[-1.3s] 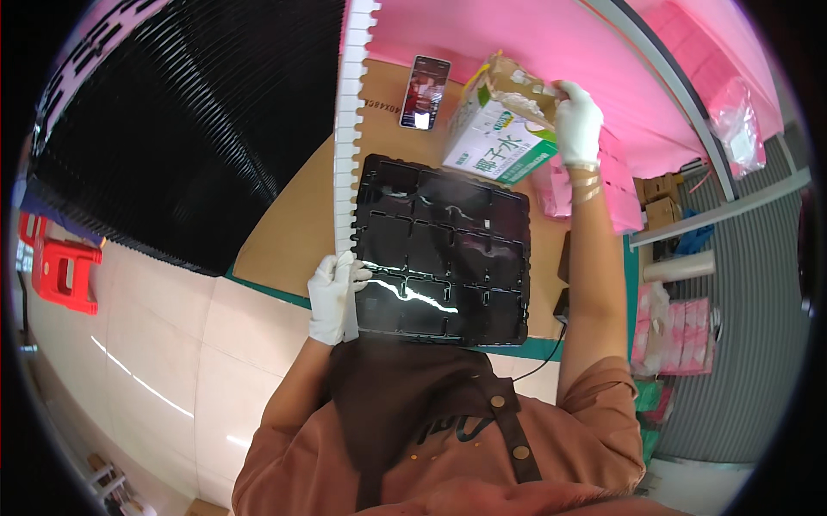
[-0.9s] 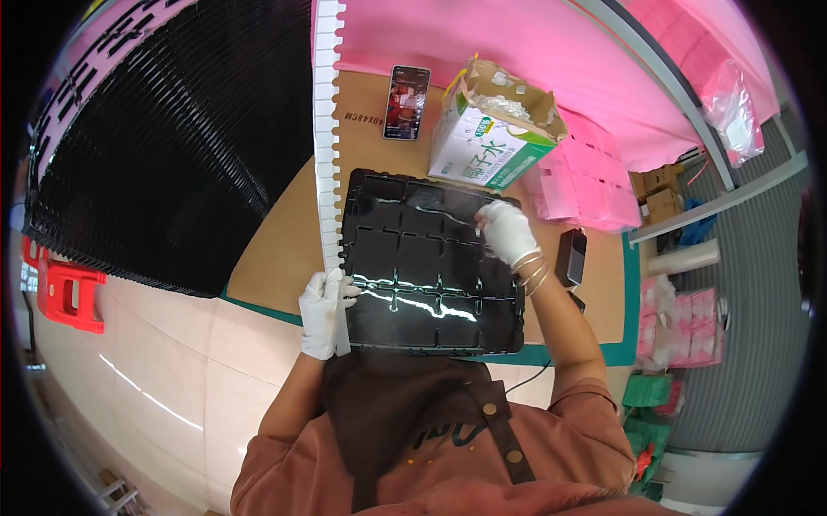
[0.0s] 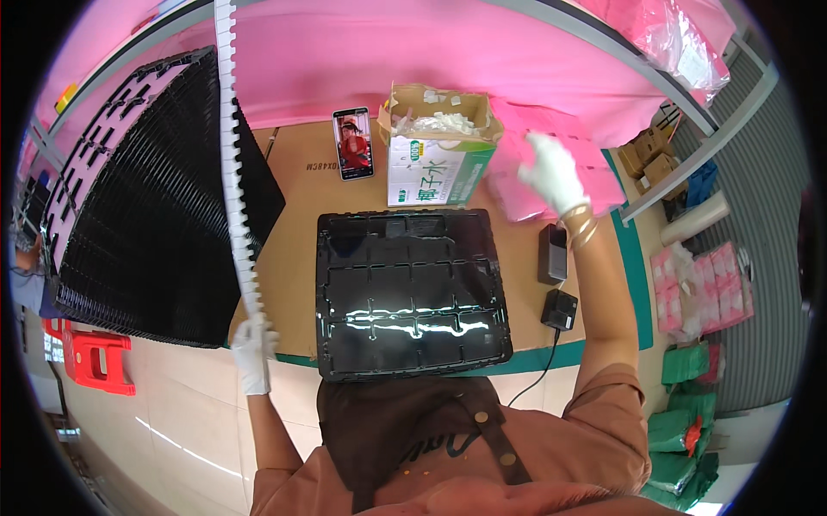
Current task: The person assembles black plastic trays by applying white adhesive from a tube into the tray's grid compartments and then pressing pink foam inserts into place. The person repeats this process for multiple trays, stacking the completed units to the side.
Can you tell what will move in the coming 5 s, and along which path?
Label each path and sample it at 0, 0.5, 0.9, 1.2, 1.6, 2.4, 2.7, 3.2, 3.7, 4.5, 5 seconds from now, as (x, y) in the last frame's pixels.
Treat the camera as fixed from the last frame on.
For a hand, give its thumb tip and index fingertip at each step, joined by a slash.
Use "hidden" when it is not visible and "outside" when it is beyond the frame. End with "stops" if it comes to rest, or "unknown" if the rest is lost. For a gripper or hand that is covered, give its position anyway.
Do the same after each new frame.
pink foam sheet with cross cutouts: (558, 155) (552, 156) (459, 270) (432, 289) (394, 288) (420, 289) (415, 287) stops
long white notched adhesive strip: (233, 168) (254, 177) stops
left hand: (259, 319)/(263, 318) (395, 316)/(398, 307) (384, 266)/(428, 270) (338, 283)/(367, 295) (337, 302)/(332, 294) (359, 273)/(344, 248) (351, 271)/(340, 243) (346, 274)/(335, 248) (346, 270)/(332, 248) (364, 388)/(354, 352) (336, 347)/(328, 338)
right hand: (526, 163)/(529, 138) (543, 206)/(535, 191) (426, 343)/(423, 331) (398, 359)/(388, 348) (431, 296)/(424, 290) (493, 280)/(501, 269) (489, 275)/(496, 260) (489, 277)/(494, 261) (477, 250)/(483, 241) (489, 321)/(495, 320) (514, 289)/(516, 290)

